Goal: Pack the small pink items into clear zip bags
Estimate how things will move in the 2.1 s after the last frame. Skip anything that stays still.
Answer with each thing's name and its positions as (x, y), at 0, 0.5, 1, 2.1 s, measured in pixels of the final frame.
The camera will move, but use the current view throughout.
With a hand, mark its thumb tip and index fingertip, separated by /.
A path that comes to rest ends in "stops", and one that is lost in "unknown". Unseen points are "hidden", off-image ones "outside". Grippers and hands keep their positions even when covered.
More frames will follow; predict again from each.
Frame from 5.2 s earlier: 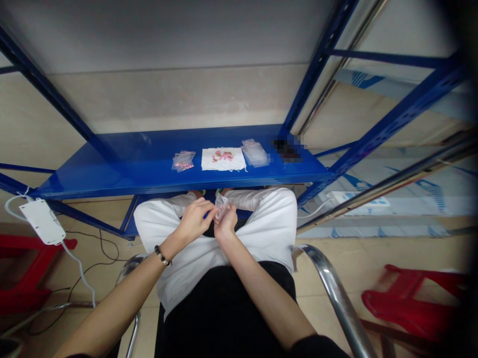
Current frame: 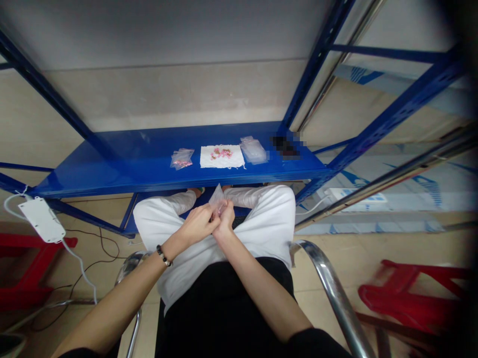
small clear zip bag: (218, 199) (218, 203) (211, 196) (204, 188)
left hand: (217, 215)/(218, 218) (218, 213)/(215, 221) (220, 204)/(218, 216) (214, 193)/(220, 200)

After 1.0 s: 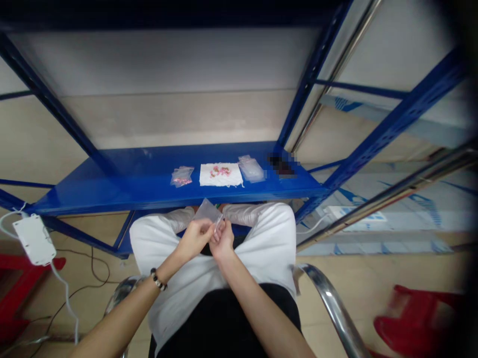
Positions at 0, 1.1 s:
small clear zip bag: (209, 214) (203, 206)
left hand: (219, 223)/(217, 235) (212, 212)/(218, 218)
right hand: (225, 214)/(224, 229) (211, 163)/(214, 160)

